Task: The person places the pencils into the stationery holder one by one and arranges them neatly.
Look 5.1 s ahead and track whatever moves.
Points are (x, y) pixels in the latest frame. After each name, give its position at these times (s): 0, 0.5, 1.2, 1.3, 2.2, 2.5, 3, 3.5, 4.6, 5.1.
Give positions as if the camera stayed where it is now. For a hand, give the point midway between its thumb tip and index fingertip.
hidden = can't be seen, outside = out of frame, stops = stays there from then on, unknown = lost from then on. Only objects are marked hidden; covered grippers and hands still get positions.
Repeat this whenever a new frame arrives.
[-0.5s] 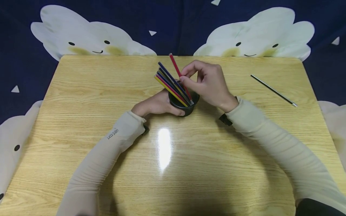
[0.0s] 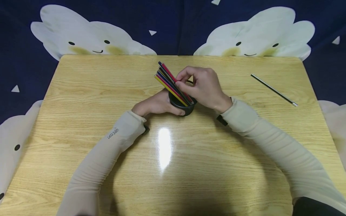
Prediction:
dark green pencil: (274, 90) (274, 90) (274, 90) (274, 90) (274, 90) (274, 90) (274, 90) (274, 90) (274, 88) (251, 91)
right hand: (179, 81) (178, 82) (184, 78) (187, 77) (222, 80) (234, 79) (254, 75) (267, 79) (270, 87) (249, 88)

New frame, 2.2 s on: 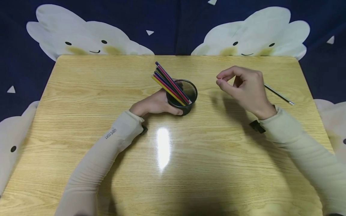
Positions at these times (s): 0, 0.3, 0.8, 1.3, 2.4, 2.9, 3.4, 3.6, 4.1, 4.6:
dark green pencil: (271, 89) (271, 89) (271, 89) (271, 89) (269, 87) (246, 91) (228, 95) (220, 96) (204, 89) (195, 71)
right hand: (219, 79) (231, 78) (251, 75) (264, 78) (266, 86) (246, 88) (227, 92) (220, 93) (209, 90) (201, 75)

